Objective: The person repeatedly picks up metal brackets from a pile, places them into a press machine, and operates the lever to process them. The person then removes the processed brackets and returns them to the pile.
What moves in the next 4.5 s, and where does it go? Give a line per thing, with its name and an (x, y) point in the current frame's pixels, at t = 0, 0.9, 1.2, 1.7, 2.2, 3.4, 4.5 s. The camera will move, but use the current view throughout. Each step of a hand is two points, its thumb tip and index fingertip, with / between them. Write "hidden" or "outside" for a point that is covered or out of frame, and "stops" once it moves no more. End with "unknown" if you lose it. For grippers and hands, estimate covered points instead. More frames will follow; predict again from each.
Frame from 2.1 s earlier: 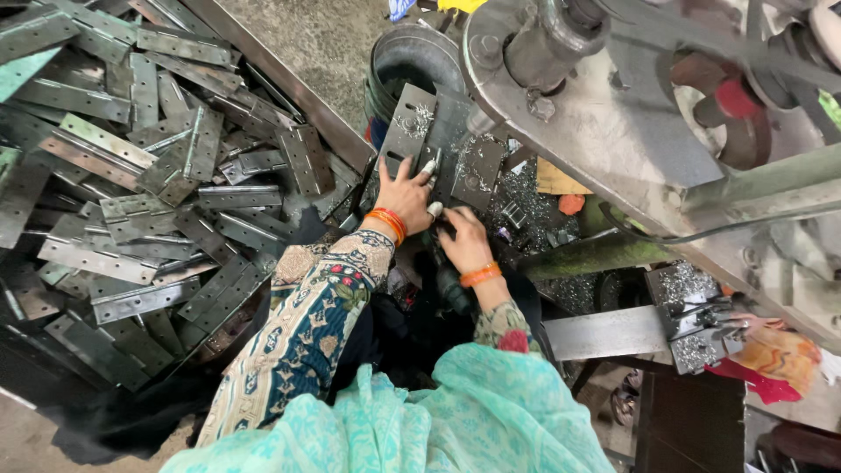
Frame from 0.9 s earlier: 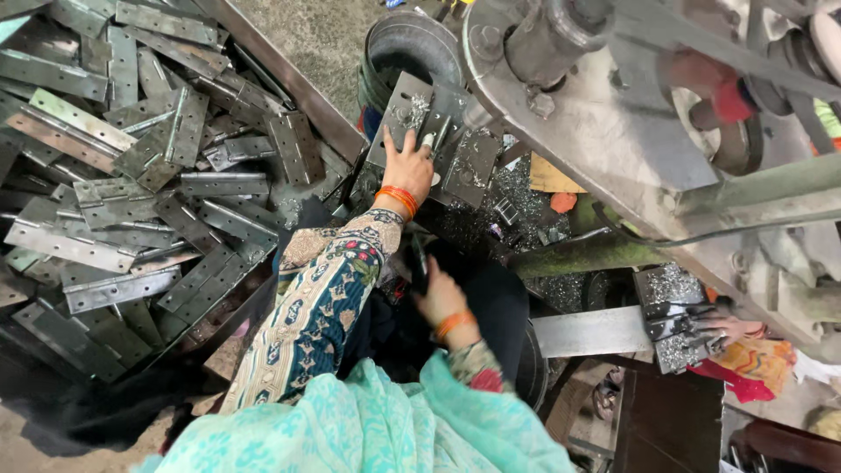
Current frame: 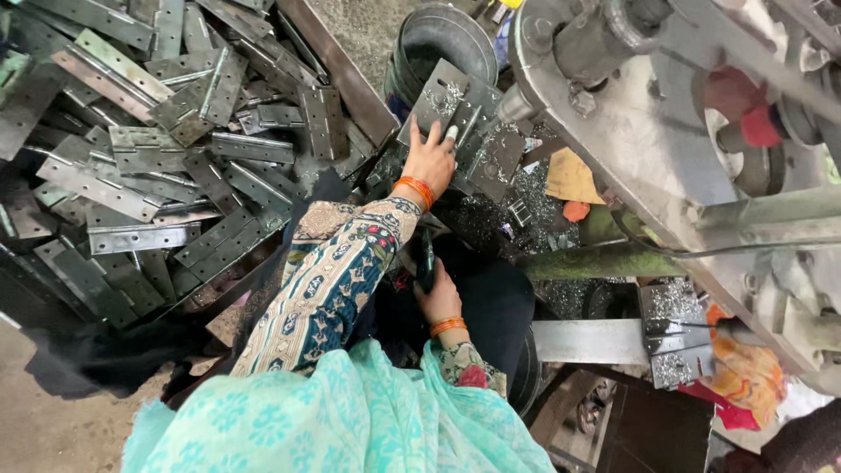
dark metal press lever: (426, 263) (442, 252) (426, 267) (441, 259) (426, 260) (438, 245) (441, 252)
steel hinge bracket: (467, 131) (472, 127) (474, 128) (473, 123) (463, 108) hidden hidden
steel hinge bracket: (259, 185) (259, 185) (259, 185) (259, 185) (259, 185) (252, 156) (479, 118)
left hand: (447, 167)/(444, 162) (450, 165)/(447, 161) (450, 162)/(451, 158) (454, 162)/(452, 149) (458, 149)/(451, 135) (286, 184)/(313, 172) (443, 134)/(453, 109)
right hand: (416, 288)/(438, 259) (433, 273)/(452, 245) (417, 289)/(440, 258) (434, 277)/(451, 246) (415, 282)/(431, 254) (432, 268)/(444, 244) (431, 270)/(448, 240)

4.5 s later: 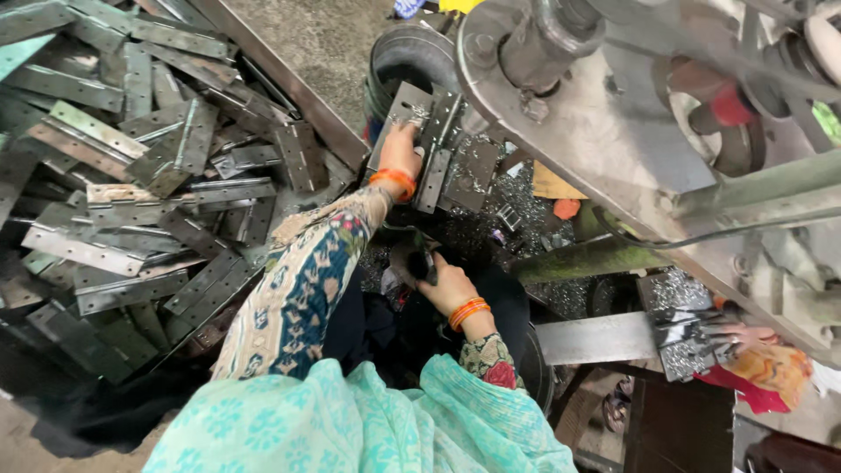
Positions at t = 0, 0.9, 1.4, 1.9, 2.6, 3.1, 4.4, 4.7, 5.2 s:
dark metal press lever: (427, 264) (415, 286) (431, 263) (431, 263) (433, 261) (415, 277) (441, 281) (441, 281) (432, 255)
steel hinge bracket: (442, 129) (441, 136) (439, 120) (438, 132) (442, 130) (443, 124) (453, 181) (430, 175) (423, 166)
left hand: (416, 147)/(422, 122) (421, 207)/(424, 184) (427, 185)/(423, 177) (430, 170)/(428, 166) (436, 171)/(432, 160) (440, 160)/(435, 150) (433, 163)/(431, 151) (418, 169)/(417, 143) (413, 195)/(418, 184)
right hand: (420, 283)/(435, 250) (407, 309)/(427, 275) (424, 283)/(440, 256) (423, 282)/(438, 253) (425, 279)/(439, 251) (408, 302)/(426, 272) (471, 203)/(484, 188) (447, 218)/(448, 189) (425, 271)/(443, 233)

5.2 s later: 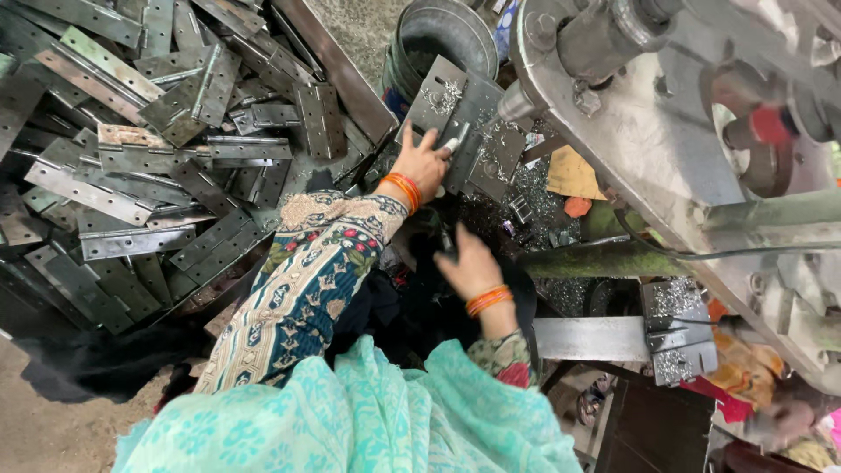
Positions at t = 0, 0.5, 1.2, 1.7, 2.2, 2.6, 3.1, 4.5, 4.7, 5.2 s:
dark metal press lever: (447, 243) (445, 251) (444, 250) (443, 243) (425, 259) (440, 255) (433, 248) (439, 250) (438, 250) (429, 256)
steel hinge bracket: (453, 151) (460, 148) (464, 130) (465, 116) (470, 116) (480, 105) hidden hidden hidden hidden
steel hinge bracket: (250, 148) (250, 148) (250, 148) (250, 148) (250, 148) (250, 148) (250, 148) (462, 122) (465, 116) (474, 112)
left hand: (433, 178)/(439, 167) (436, 176)/(442, 161) (451, 158)/(448, 146) (449, 150)/(449, 142) (454, 163)/(453, 149) (468, 144)/(461, 129) (426, 141)/(420, 119) (432, 207)/(435, 190) (433, 192)/(443, 176) (440, 188)/(459, 173)
right hand: (437, 259)/(460, 222) (436, 273)/(456, 240) (435, 269)/(453, 239) (432, 263)/(451, 233) (415, 283)/(437, 252) (430, 275)/(449, 242) (424, 269)/(441, 239) (428, 263)/(445, 233) (427, 265)/(445, 234) (419, 284)/(438, 256)

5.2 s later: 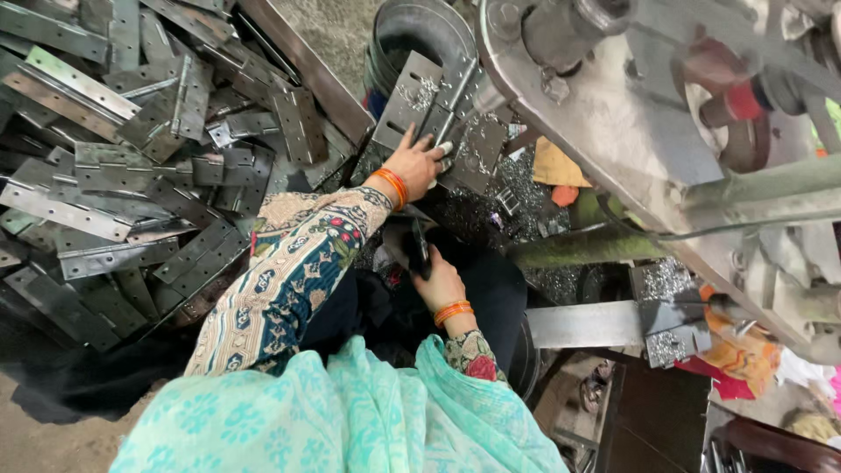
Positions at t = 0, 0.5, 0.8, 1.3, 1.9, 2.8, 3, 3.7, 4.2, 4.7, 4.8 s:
dark metal press lever: (420, 250) (429, 242) (417, 254) (415, 257) (427, 248) (435, 242) (415, 257) (431, 241) (431, 237) (444, 264) (444, 264)
steel hinge bracket: (455, 105) (458, 100) (454, 104) (450, 117) (449, 114) (454, 107) (460, 100) (433, 145) (433, 142) (480, 153) (478, 155)
left hand: (427, 182)/(445, 166) (424, 178)/(443, 164) (431, 177)/(444, 163) (435, 157)/(432, 148) (432, 144)/(434, 140) (439, 147)/(435, 135) (442, 137)/(439, 123) (415, 194)/(409, 187) (426, 177)/(427, 169) (449, 131)/(451, 117) (448, 136)/(447, 124)
right hand: (412, 278)/(429, 249) (419, 264)/(437, 235) (410, 278)/(429, 250) (409, 275)/(430, 246) (419, 264)/(434, 235) (429, 257)/(441, 233) (406, 279)/(428, 246) (420, 255)/(433, 223) (428, 246)/(441, 224) (504, 177)/(518, 172) (500, 177)/(517, 171)

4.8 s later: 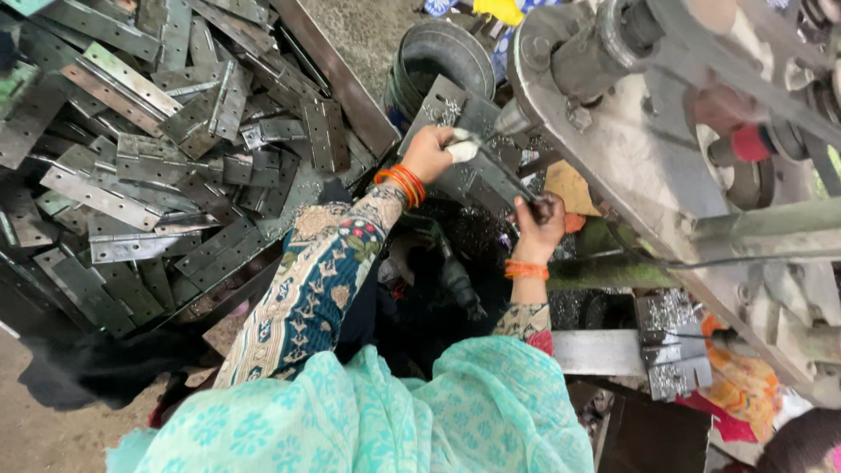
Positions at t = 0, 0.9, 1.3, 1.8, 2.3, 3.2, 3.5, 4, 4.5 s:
dark metal press lever: (456, 279) (437, 265) (444, 262) (426, 273) (427, 268) (422, 272) (444, 260) (442, 262) (425, 269)
steel hinge bracket: (497, 175) (462, 161) (462, 157) (464, 156) (466, 141) (469, 135) (478, 125) (476, 120) (476, 114)
left hand: (470, 155)/(469, 143) (441, 189)/(444, 174) (437, 189)/(440, 178) (444, 188)/(443, 181) (449, 171)/(447, 162) (454, 179)/(452, 170) (462, 162)/(458, 151) (463, 158)/(455, 147) (462, 152)/(459, 130)
right hand: (517, 198)/(534, 193) (425, 288)/(447, 253) (432, 283)/(451, 247) (411, 297)/(433, 267) (417, 289)/(437, 257) (414, 296)/(434, 268) (437, 277)/(454, 252) (432, 279)/(451, 248) (415, 290)/(435, 265)

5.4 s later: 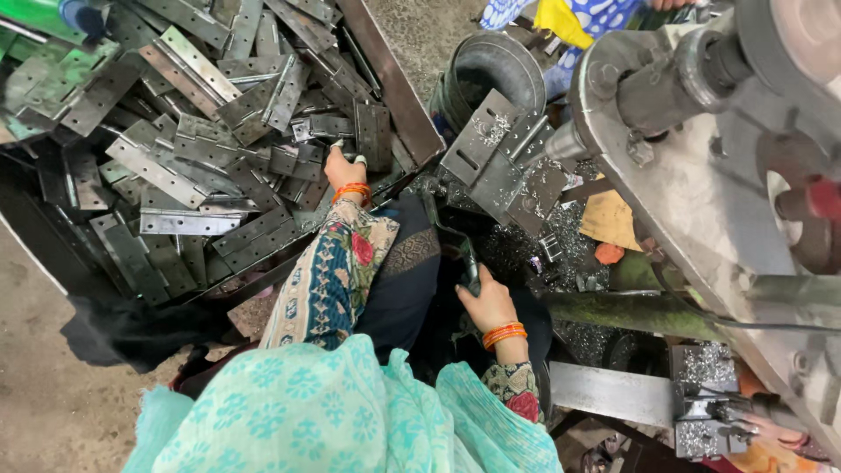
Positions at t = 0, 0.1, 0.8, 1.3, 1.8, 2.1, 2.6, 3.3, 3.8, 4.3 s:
dark metal press lever: (470, 268) (471, 270) (467, 268) (467, 269) (466, 272) (469, 275) (466, 278) (464, 279) (451, 285) (456, 282)
dark brownish hinge bracket: (372, 135) (372, 139) (385, 164) stops
steel hinge bracket: hidden hidden (329, 124) (436, 129) (507, 160) (516, 151) (522, 153) (526, 150) (511, 162) (521, 155)
left hand: (362, 155)/(341, 139) (359, 154)/(338, 135) (314, 127)/(305, 97) (420, 109)/(418, 76) (473, 216)/(474, 193) (481, 212)/(480, 194) (485, 208)/(486, 189) (485, 203)/(484, 191) (492, 195)/(489, 181) (506, 181)/(504, 173)
right hand: (459, 288)/(476, 266) (458, 288)/(475, 268) (455, 283)/(473, 264) (455, 285)/(474, 263) (455, 289)/(475, 263) (455, 291)/(476, 271) (454, 294)/(477, 270) (451, 297)/(475, 272) (434, 307)/(457, 285) (441, 303)/(465, 275)

